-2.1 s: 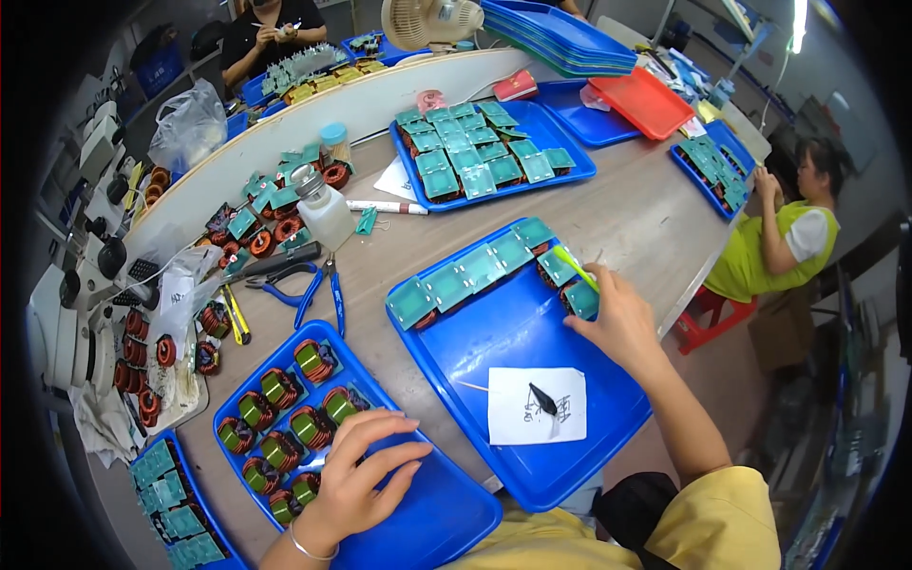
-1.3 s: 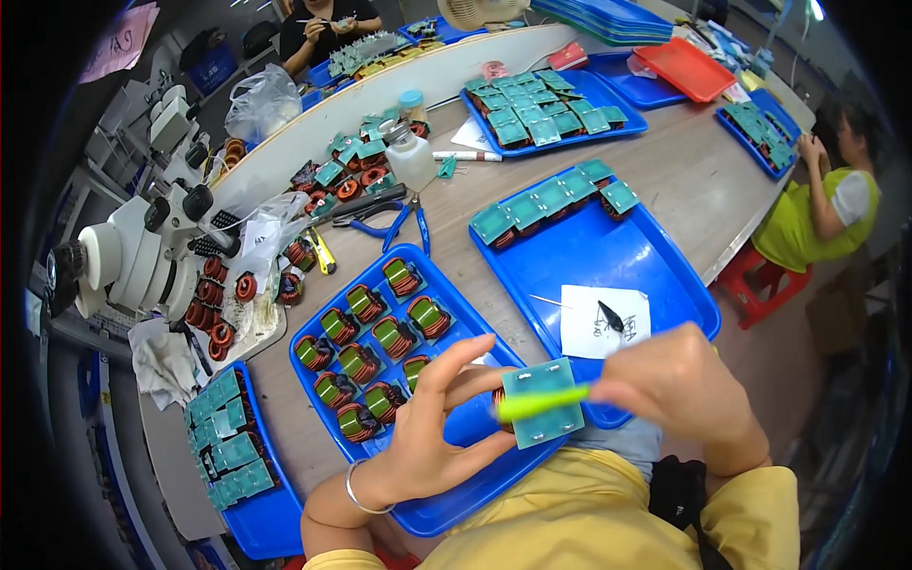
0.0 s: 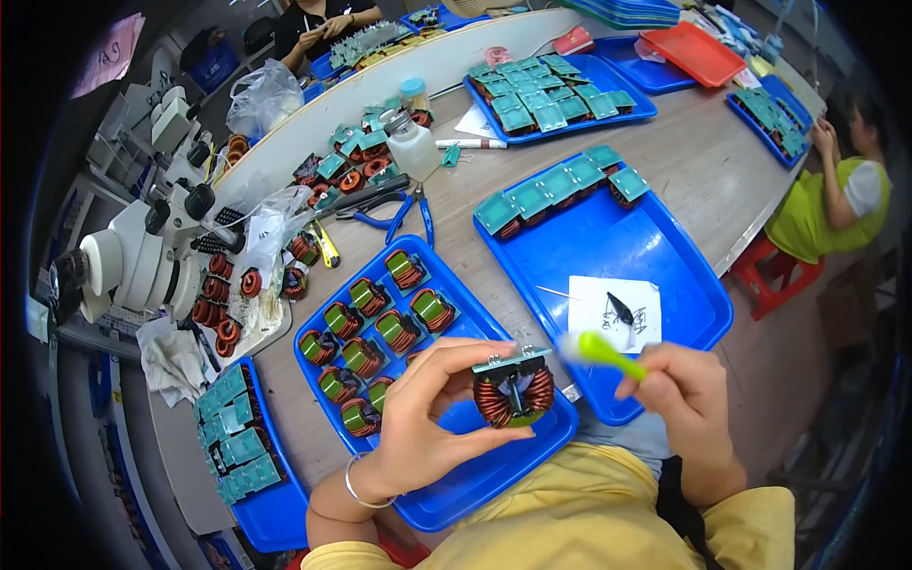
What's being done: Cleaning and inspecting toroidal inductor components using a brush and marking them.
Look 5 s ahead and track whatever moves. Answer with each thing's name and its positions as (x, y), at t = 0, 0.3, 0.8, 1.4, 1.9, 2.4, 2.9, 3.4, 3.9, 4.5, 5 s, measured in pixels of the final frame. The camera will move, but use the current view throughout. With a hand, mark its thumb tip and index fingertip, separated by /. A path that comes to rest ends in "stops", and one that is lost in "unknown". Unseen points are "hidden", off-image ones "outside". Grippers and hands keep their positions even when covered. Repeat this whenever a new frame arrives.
green toothbrush: (627, 366) (579, 422) (632, 342) (607, 382) (628, 361) (585, 371) (567, 367) (560, 420) (590, 338) (618, 359) (592, 370)
copper toroidal inductor with green board: (513, 389) (519, 399) (511, 393) (549, 417) (533, 410) (501, 377) (504, 393) (506, 367) (519, 393) (533, 404) (536, 397)
left hand: (524, 438)/(502, 352) (525, 448)/(511, 363) (519, 435)/(496, 358) (528, 476)/(534, 379) (542, 455)/(522, 374) (521, 415)/(476, 361) (520, 440)/(489, 355) (514, 417)/(473, 352) (519, 448)/(480, 358) (518, 460)/(500, 367) (535, 450)/(525, 358)
right hand: (617, 407)/(613, 402) (597, 427)/(599, 411) (623, 381)/(627, 371) (550, 471)/(572, 377) (604, 452)/(612, 361) (596, 384)/(616, 381) (583, 375)/(588, 378) (585, 423)/(593, 427) (559, 420)/(559, 358) (551, 450)/(566, 359) (548, 439)/(570, 357)

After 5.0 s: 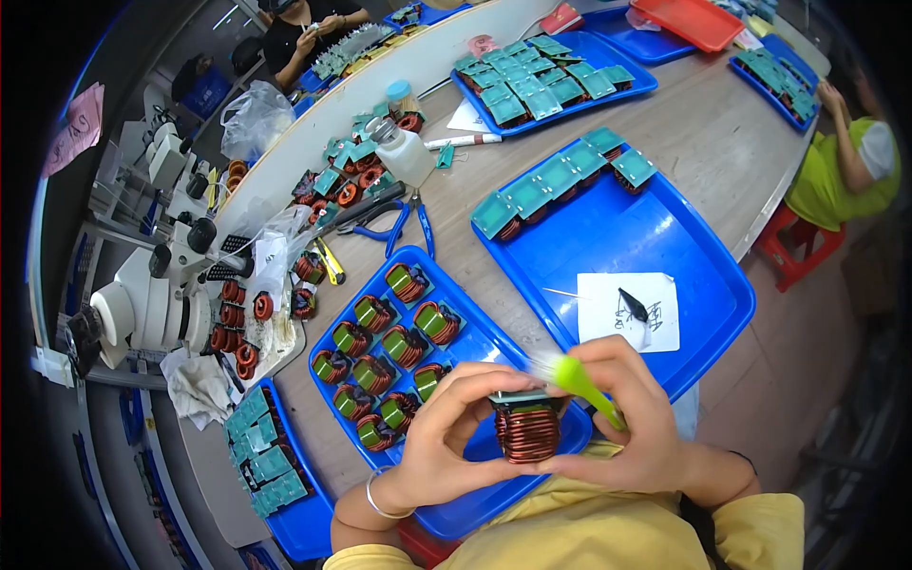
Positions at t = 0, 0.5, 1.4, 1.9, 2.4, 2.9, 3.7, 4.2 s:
green toothbrush: (590, 392) (557, 437) (582, 321) (629, 42) (603, 48) (600, 152) (573, 398) (554, 381)
copper toroidal inductor with green board: (527, 425) (481, 387) (578, 372) (620, 45) (620, 79) (610, 77) stops
copper toroidal inductor with green board: (494, 218) (494, 218) (494, 218) (494, 218) (502, 222) (490, 247) (486, 398) (494, 392)
left hand: (534, 472)/(519, 381) (511, 436)/(466, 361) (550, 403)/(592, 374) (509, 227)/(509, 178) (523, 244)/(498, 192) (503, 277)/(483, 206) (496, 431)/(460, 372) (502, 425)/(471, 362)
right hand: (545, 463)/(564, 379) (576, 441)/(587, 430) (581, 416)/(562, 327) (601, 49)/(620, 42) (591, 65)/(618, 60) (600, 189)/(589, 176) (574, 414)/(581, 418) (565, 399)/(597, 401)

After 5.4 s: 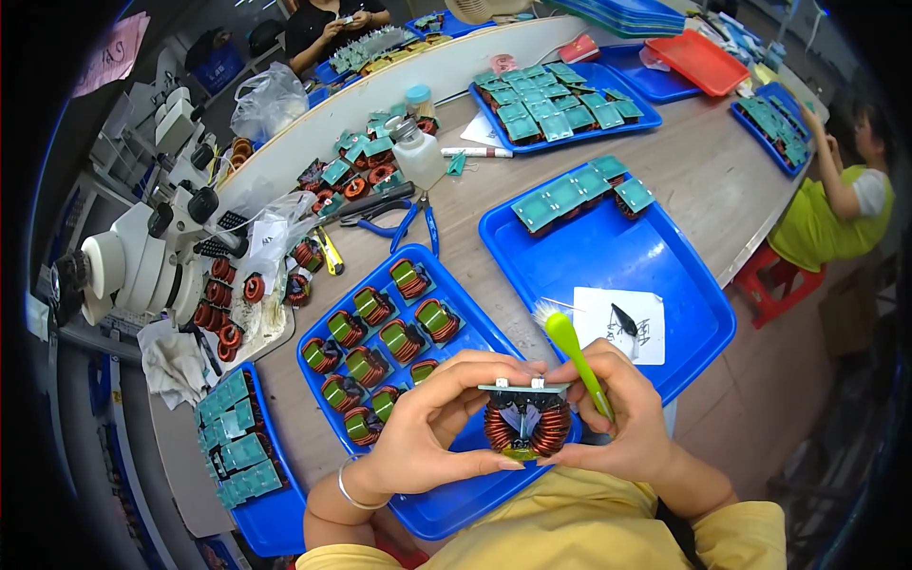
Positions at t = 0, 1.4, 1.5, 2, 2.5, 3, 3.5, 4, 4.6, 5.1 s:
green toothbrush: (581, 365) (522, 364) (523, 362) (549, 351) (588, 371) (624, 360) (616, 359) (582, 359) (590, 373) (573, 464)
copper toroidal inductor with green board: (526, 419) (513, 452) (514, 451) (512, 434) (506, 413) (504, 420) (507, 387) (524, 418) (532, 425) (524, 408)
left hand: (515, 468)/(527, 375) (530, 490)/(544, 409) (530, 493)/(545, 412) (533, 468)/(537, 389) (530, 446)/(514, 374) (526, 458)/(501, 373) (515, 438)/(487, 364) (521, 463)/(532, 388) (527, 469)/(520, 372) (524, 442)/(509, 373)
right hand: (538, 463)/(551, 372) (536, 445)/(528, 396) (536, 445)/(528, 396) (551, 395)/(558, 376) (601, 404)/(611, 405) (629, 371)/(632, 388) (615, 375)/(633, 386) (543, 452)/(552, 362) (544, 469)/(561, 387) (589, 472)/(596, 443)

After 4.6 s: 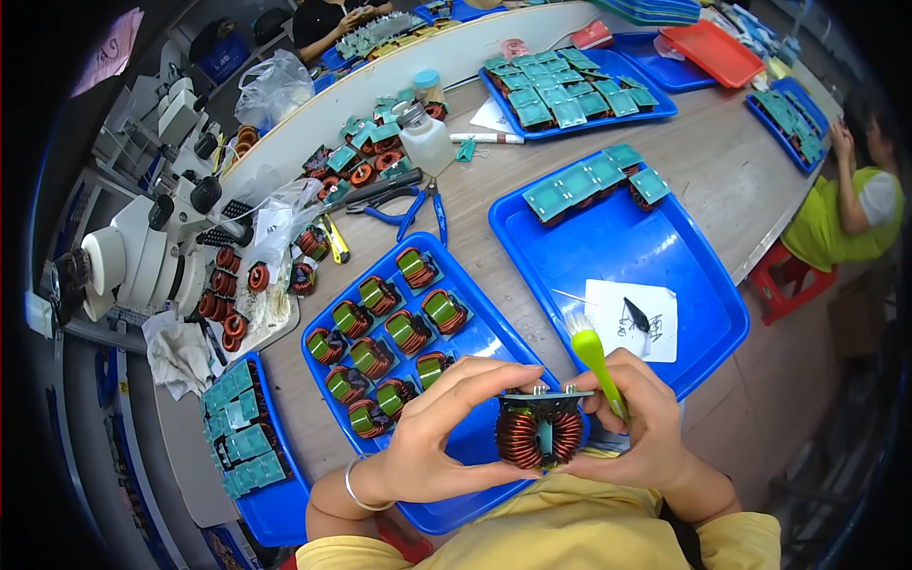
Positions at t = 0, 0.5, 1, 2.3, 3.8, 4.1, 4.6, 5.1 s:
green toothbrush: (601, 373) (578, 466) (632, 347) (610, 367) (628, 393) (635, 400) (626, 380) (669, 261)
copper toroidal inductor with green board: (540, 426) (532, 408) (530, 404) (541, 421) (549, 444) (551, 443) (552, 424) (484, 362)
left hand: (533, 471)/(529, 371) (530, 443)/(517, 372) (535, 452)/(516, 360) (532, 471)/(527, 368) (527, 488)/(531, 399) (527, 490)/(536, 398) (534, 465)/(545, 386) (485, 406)/(465, 305)
right hand: (551, 470)/(571, 387) (597, 476)/(605, 447) (620, 383)/(611, 371) (554, 469)/(571, 379) (558, 490)/(582, 401) (557, 490)/(587, 407) (584, 469)/(614, 381) (673, 260)/(678, 255)

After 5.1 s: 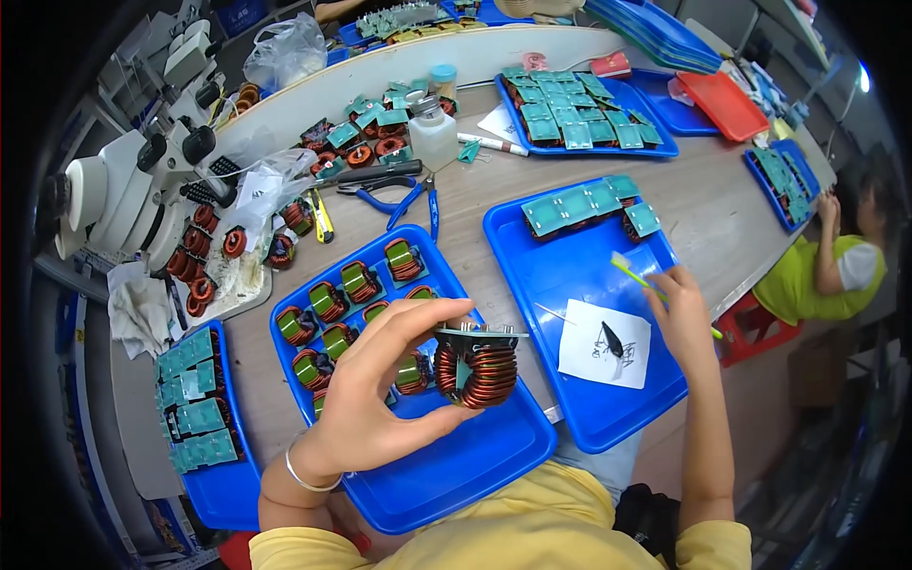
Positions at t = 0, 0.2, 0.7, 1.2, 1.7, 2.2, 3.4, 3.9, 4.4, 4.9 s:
copper toroidal inductor with green board: (476, 366) (481, 375) (503, 403) (509, 427) (507, 437) (502, 433) (499, 429) (499, 430) (492, 415) (480, 457)
short black marker tip: (613, 339) (605, 336) (625, 326) (539, 438) (530, 432) (528, 427) hidden (533, 420) (581, 397) (605, 405)
left hand: (469, 411)/(466, 306) (474, 424)/(459, 306) (497, 445)/(512, 339) (509, 469)/(518, 375) (511, 477)/(519, 387) (506, 480)/(521, 376) (510, 481)/(516, 369) (509, 480)/(515, 368) (509, 465)/(491, 333) (495, 477)/(482, 409)
right hand: (652, 291)/(657, 287) (621, 341)/(633, 326) (643, 338)/(645, 325) (554, 473)/(574, 446) (558, 459)/(558, 434) (556, 453)/(561, 438) unknown

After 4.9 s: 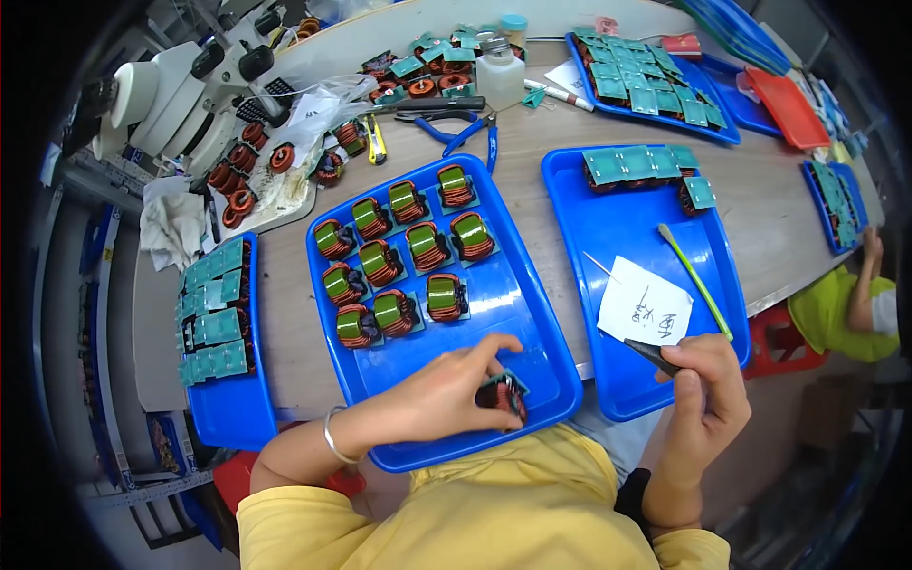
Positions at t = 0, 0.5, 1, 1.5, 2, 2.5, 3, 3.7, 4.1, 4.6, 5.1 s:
green toothbrush: (697, 281) (697, 281) (697, 281) (697, 281) (697, 281) (697, 281) (694, 279) (578, 462) (685, 315) (668, 342) (620, 395)
copper toroidal inductor with green board: (503, 399) (503, 374) (500, 284) stops
copper toroidal inductor with green board: (603, 168) (603, 168) (603, 168) (587, 170) (607, 373) (583, 406) (591, 386) (579, 339) (577, 368) (586, 386) (576, 370)
short black marker tip: (651, 355) (698, 348) (669, 314) (652, 321) (664, 319) stops
left hand: (513, 425)/(514, 349) (501, 395)/(495, 350) (506, 303)/(512, 248) (584, 191)/(574, 148) (592, 345)/(617, 312) (563, 441)/(600, 358) (576, 433)/(598, 342) (564, 374)/(587, 307) (566, 412)/(584, 324) (568, 441)/(594, 331) (565, 399)/(602, 330)
right hand: (680, 367)/(668, 353) (717, 368)/(711, 347) (680, 337)/(686, 322) (676, 343)/(678, 335) (606, 411)/(650, 328) (587, 450)/(620, 357) (708, 294)/(715, 285) (618, 453)/(611, 466) (673, 377)/(661, 385) (581, 436)/(624, 351) (663, 401)/(668, 398)

